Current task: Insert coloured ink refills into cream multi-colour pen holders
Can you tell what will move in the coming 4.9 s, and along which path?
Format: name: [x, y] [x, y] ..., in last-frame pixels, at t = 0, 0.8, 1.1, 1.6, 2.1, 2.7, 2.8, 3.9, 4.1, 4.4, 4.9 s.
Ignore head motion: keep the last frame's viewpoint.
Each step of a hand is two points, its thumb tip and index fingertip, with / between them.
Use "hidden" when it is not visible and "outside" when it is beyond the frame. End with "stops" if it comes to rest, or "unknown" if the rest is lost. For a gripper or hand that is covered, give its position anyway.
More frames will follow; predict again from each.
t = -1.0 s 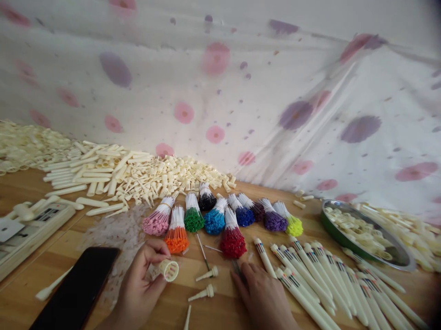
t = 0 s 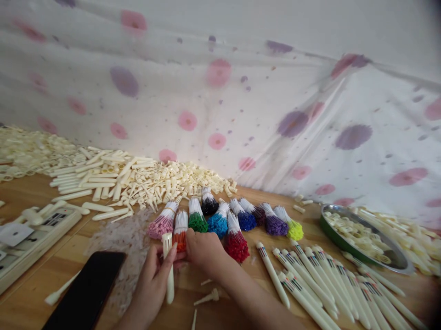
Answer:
cream slotted pen barrel: [169, 266] [170, 265] [170, 265] [170, 266] [165, 258] [160, 261] [161, 262] [190, 276] [191, 277] [192, 279] [193, 280]
orange ink refill: hidden hidden hidden [189, 237] [202, 246] [194, 262] [199, 263] [222, 262] [221, 265] [221, 267] [221, 271]
left hand: [176, 245]/[173, 249] [179, 247]/[176, 248] [180, 247]/[177, 247] [180, 248]/[177, 251] [179, 245]/[174, 247] [187, 254]/[179, 260] [188, 255]/[180, 262] [195, 279]/[197, 276] [195, 281]/[197, 278] [197, 282]/[199, 281] [198, 285]/[198, 284]
right hand: [189, 243]/[187, 242] [186, 250]/[190, 251] [192, 236]/[190, 227] [190, 241]/[182, 238] [212, 258]/[208, 270] [217, 269]/[205, 256] [209, 272]/[202, 258] [239, 251]/[239, 259] [235, 255]/[235, 263] [234, 258]/[233, 265] [228, 266]/[226, 271]

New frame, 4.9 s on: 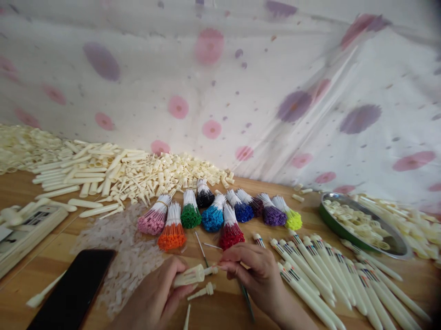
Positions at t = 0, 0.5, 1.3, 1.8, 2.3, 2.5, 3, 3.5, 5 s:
cream slotted pen barrel: [185, 278] [183, 280] [179, 283] [174, 276] [168, 271] [169, 272] [170, 273] [175, 272] [178, 277]
teal tweezers: [246, 295] [242, 280] [239, 268] [227, 295] [211, 292] [211, 290] [214, 292] [221, 282] [204, 280]
orange ink refill: [212, 269] [206, 276] [184, 287] [183, 284] [179, 277] stops
left hand: [189, 283]/[190, 281] [188, 280]/[190, 277] [178, 283]/[179, 277] [168, 272]/[172, 276] [160, 268]/[166, 271] [161, 267]/[167, 269] [162, 270]/[168, 270] [166, 270]/[175, 266] [178, 279]/[186, 265]
right hand: [220, 264]/[218, 268] [201, 284]/[201, 271] [238, 274]/[240, 266] [219, 296]/[216, 293] [205, 297]/[202, 295] [204, 296]/[203, 295] [207, 291]/[204, 295] [216, 280]/[212, 287] [211, 274]/[216, 295]

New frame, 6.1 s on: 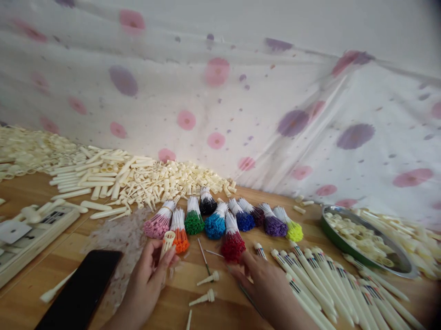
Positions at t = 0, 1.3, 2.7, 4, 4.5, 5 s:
cream slotted pen barrel: [166, 249] [173, 255] [185, 266] [186, 271] [193, 282] [192, 283]
teal tweezers: [246, 292] [235, 277] [235, 277] hidden hidden [215, 278]
orange ink refill: [168, 241] [177, 248] [189, 265] [190, 271] hidden hidden
green ink refill: hidden hidden [217, 259] [195, 268] hidden hidden
left hand: [174, 249]/[170, 249] [180, 255]/[178, 257] [186, 271]/[190, 259] [187, 278]/[192, 265] [185, 285]/[195, 271] [190, 286]/[200, 287]
right hand: [235, 271]/[238, 269] [202, 228]/[196, 226] [238, 250]/[236, 266] [225, 265]/[223, 271] [245, 279]/[237, 276] [228, 280]/[218, 270]

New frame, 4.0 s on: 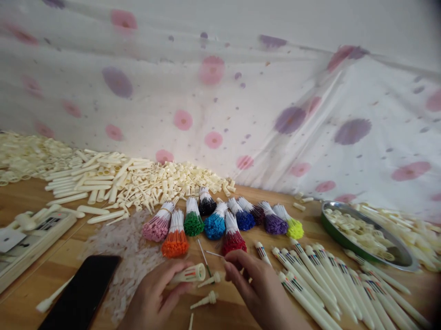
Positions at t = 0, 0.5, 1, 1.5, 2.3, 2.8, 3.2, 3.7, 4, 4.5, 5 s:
cream slotted pen barrel: [186, 274] [193, 285] [193, 287] [195, 291] [196, 291] [196, 292] [196, 293] [193, 288] [191, 287] [192, 287] [184, 268]
teal tweezers: hidden hidden [219, 281] [216, 281] [219, 279] [221, 280] [225, 281] [222, 282] [229, 281] [237, 281] [243, 280]
left hand: [187, 282]/[192, 268] [185, 289]/[195, 274] [190, 290]/[201, 290] [191, 293]/[204, 287] [192, 292]/[204, 288] [194, 294]/[205, 293] [195, 298]/[201, 307] [197, 296]/[200, 284] [195, 294]/[199, 280] [196, 291]/[196, 282] [190, 270]/[187, 271]
right hand: [226, 266]/[224, 273] [247, 280]/[239, 277] [229, 283]/[218, 273] [226, 283]/[213, 276] [224, 286]/[211, 277] [227, 289]/[214, 281] [227, 292]/[215, 284] [223, 277]/[216, 287] [219, 278]/[217, 289] [226, 290]/[216, 285] [245, 285]/[243, 281]

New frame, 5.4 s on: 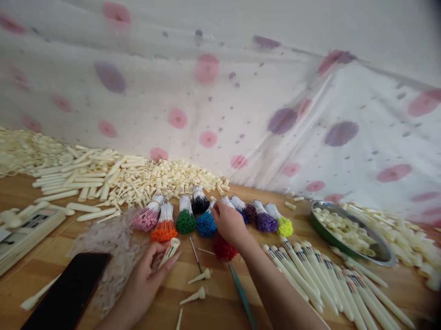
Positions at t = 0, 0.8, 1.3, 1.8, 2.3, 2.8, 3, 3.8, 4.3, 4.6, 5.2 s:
cream slotted pen barrel: [167, 255] [164, 256] [169, 264] [174, 272] [175, 277] [181, 273] [184, 275] [188, 279] [189, 282] [188, 278] [182, 273]
teal tweezers: [242, 294] [242, 294] [242, 294] [242, 294] [242, 294] [242, 294] [242, 294] [242, 294] [242, 294] [242, 294] [237, 262]
black ink refill: hidden hidden [205, 221] [210, 271] [206, 275] [214, 272] [214, 275] [211, 280] [202, 281] [189, 277] [185, 272]
left hand: [177, 256]/[172, 256] [171, 258]/[168, 255] [172, 267]/[175, 259] [172, 273]/[176, 269] [171, 275]/[179, 273] [178, 279]/[184, 262] [181, 281]/[188, 264] [184, 286]/[195, 267] [185, 287]/[198, 272] [183, 284]/[194, 269] [180, 279]/[187, 264]

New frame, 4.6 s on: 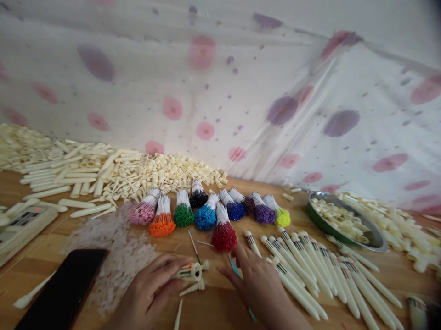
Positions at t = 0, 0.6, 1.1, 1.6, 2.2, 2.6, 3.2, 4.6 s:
cream slotted pen barrel: [186, 271] [180, 266] [176, 263] [176, 264] [186, 273] [190, 282] [185, 288] [195, 294]
teal tweezers: [240, 280] [235, 256] [217, 268] [214, 273] [217, 276] [216, 281] [218, 291] [218, 296]
black ink refill: [187, 270] [182, 266] [179, 261] [179, 263] hidden hidden hidden hidden
left hand: [181, 277]/[192, 262] [178, 273]/[184, 257] [172, 268]/[178, 252] [174, 268]/[179, 254] [181, 279]/[191, 260] [185, 288]/[199, 271] [183, 287]/[190, 278] [189, 303]/[206, 282]
right hand: [224, 267]/[230, 264] [237, 261]/[228, 259] [211, 269]/[210, 273] [210, 275]/[208, 283] [215, 275]/[216, 283] [218, 280]/[218, 287] [223, 288]/[221, 294] [228, 301]/[221, 307]

